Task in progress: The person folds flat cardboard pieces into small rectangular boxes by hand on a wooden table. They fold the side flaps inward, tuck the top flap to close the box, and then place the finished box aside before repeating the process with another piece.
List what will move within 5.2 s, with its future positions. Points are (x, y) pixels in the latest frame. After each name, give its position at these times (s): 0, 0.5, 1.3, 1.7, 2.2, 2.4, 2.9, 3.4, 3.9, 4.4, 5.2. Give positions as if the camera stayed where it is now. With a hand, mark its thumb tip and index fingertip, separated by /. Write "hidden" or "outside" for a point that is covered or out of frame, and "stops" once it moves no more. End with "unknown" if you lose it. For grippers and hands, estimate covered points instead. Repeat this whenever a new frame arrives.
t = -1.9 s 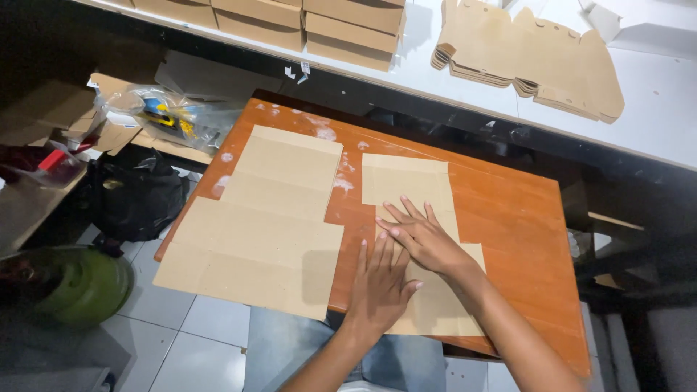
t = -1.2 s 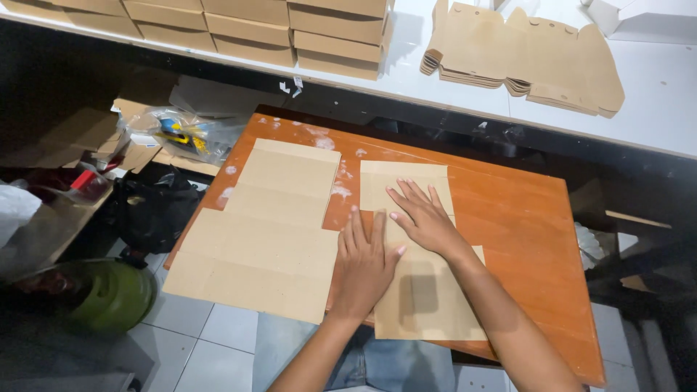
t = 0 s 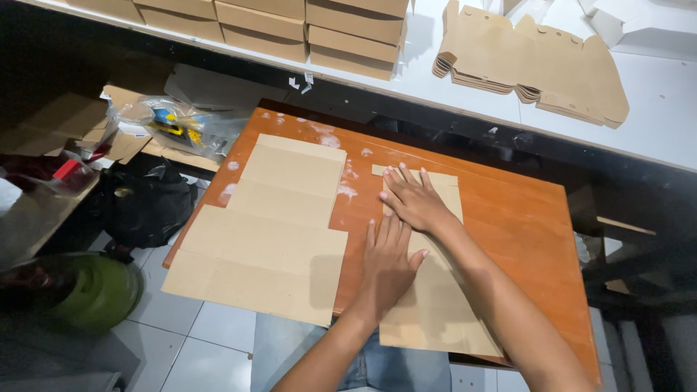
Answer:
right hand: (377, 195)/(383, 176) (377, 195)/(385, 180) (363, 181)/(363, 156) (387, 174)/(382, 171) (376, 183)/(386, 169) (375, 183)/(386, 166) (443, 190)/(459, 166) (448, 191)/(454, 164) (434, 192)/(437, 179) (446, 191)/(455, 162) (442, 187)/(445, 168)

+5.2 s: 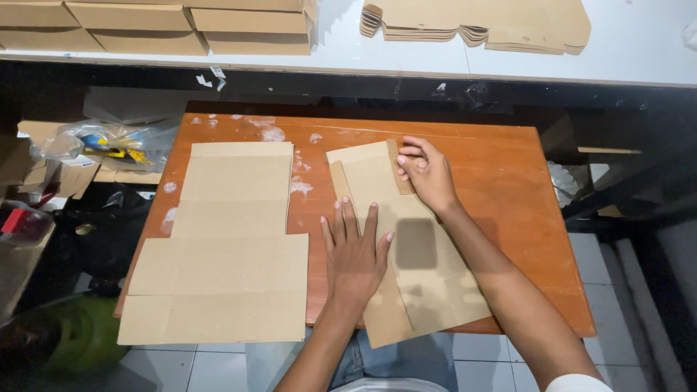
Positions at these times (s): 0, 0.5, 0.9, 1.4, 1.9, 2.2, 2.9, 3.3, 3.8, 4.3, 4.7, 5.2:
brown cardboard folding box: (401, 235) (402, 236) (396, 236) (397, 236) (398, 236) (395, 235) (390, 238) stops
left hand: (392, 232)/(375, 207) (392, 234)/(372, 206) (392, 233)/(371, 205) (373, 238)/(368, 206) (367, 239)/(367, 206) (377, 233)/(369, 207) stops
right hand: (401, 161)/(401, 139) (392, 175)/(381, 154) (394, 215)/(389, 193) (417, 223)/(426, 197) (415, 216)/(426, 193) (416, 215)/(413, 205) (412, 244)/(410, 220) (419, 281)/(427, 246) (445, 247)/(447, 220) (398, 258)/(412, 224) (421, 290)/(423, 262) (443, 334)/(481, 272)

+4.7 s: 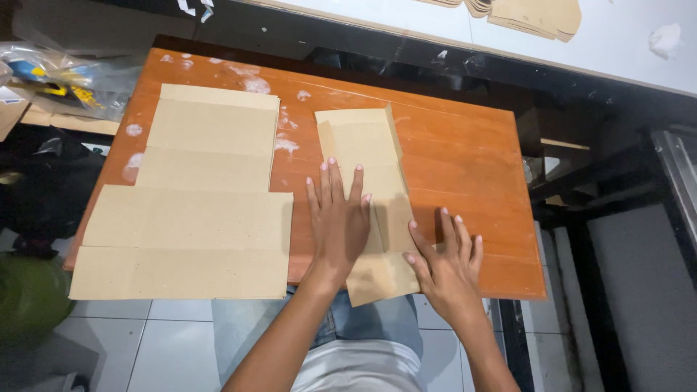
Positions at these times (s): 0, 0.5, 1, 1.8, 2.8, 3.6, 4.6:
left hand: (369, 195)/(359, 167) (366, 195)/(360, 164) (366, 189)/(362, 162) (370, 201)/(366, 171) (373, 197)/(370, 169) (383, 306)/(372, 232) (325, 232)/(304, 166)
right hand: (407, 253)/(409, 227) (425, 293)/(465, 238) (434, 299)/(450, 249) (411, 275)/(417, 279) (424, 328)/(416, 314) (424, 259)/(416, 227) (418, 222)/(402, 177)

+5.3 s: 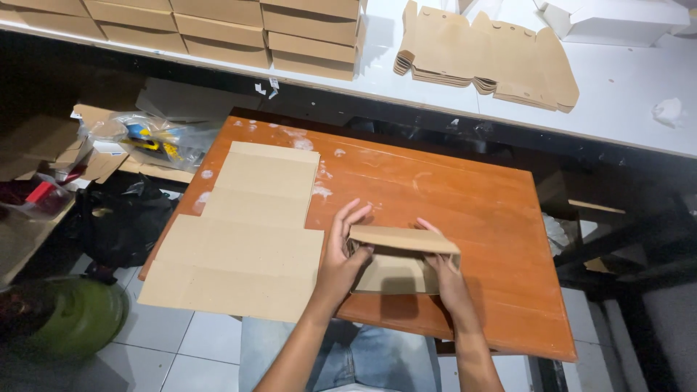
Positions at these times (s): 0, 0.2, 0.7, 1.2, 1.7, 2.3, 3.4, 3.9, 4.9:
left hand: (378, 245)/(358, 200) (365, 239)/(361, 201) (350, 220)/(362, 196) (354, 224)/(376, 211) (364, 232)/(374, 208) (353, 229)/(367, 207) (345, 286)/(365, 270) stops
right hand: (431, 244)/(418, 217) (422, 247)/(427, 214) (445, 255)/(449, 248) (452, 243)/(448, 255) (447, 250)/(458, 230) (427, 272)/(439, 243) (428, 268)/(429, 233) (432, 267)/(428, 237) (451, 242)/(436, 248)

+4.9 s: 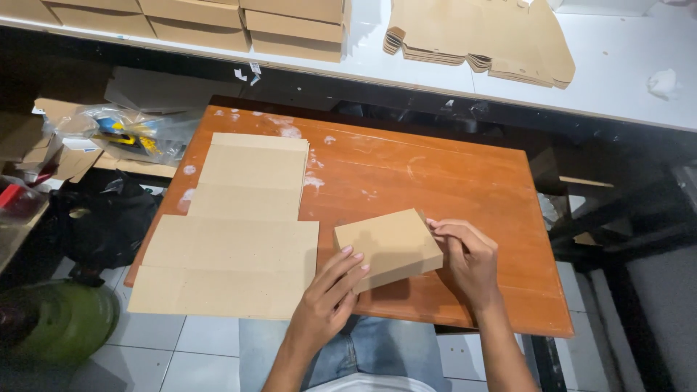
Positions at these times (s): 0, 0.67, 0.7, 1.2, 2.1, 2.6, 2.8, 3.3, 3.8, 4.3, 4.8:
left hand: (348, 284)/(366, 268) (347, 274)/(354, 250) (349, 275)/(354, 250) (354, 277)/(359, 252) (366, 285)/(367, 256) (363, 286)/(367, 261) (363, 287)/(368, 262) (355, 282)/(362, 259) (342, 273)/(362, 259) (363, 289)/(367, 266) (365, 280)/(363, 233)
right hand: (452, 229)/(436, 235) (417, 249)/(424, 202) (419, 244)/(421, 202) (432, 221)/(417, 208) (442, 261)/(430, 220) (436, 266)/(433, 241) (436, 263)/(437, 242) (438, 265)/(435, 251) (443, 271)/(442, 258) (434, 271)/(440, 258) (435, 260)/(449, 229)

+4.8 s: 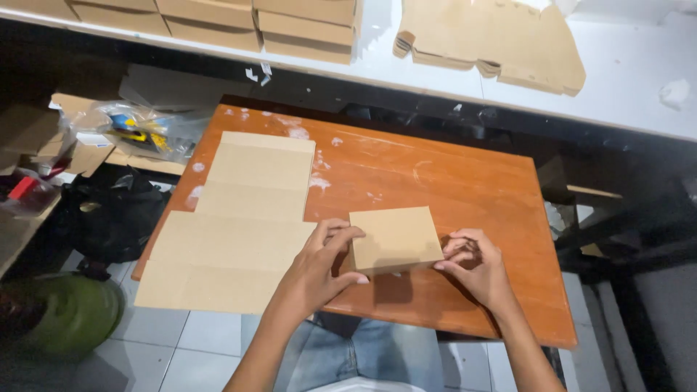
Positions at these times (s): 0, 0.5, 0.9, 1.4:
brown cardboard folding box: (395, 240) (392, 236) (381, 233) (412, 250)
left hand: (363, 283)/(363, 235) (361, 281)/(371, 220) (348, 277)/(359, 222) (355, 282)/(373, 227)
right hand: (435, 265)/(450, 234) (424, 267)/(418, 200) (413, 276)/(420, 208) (464, 299)/(450, 244)

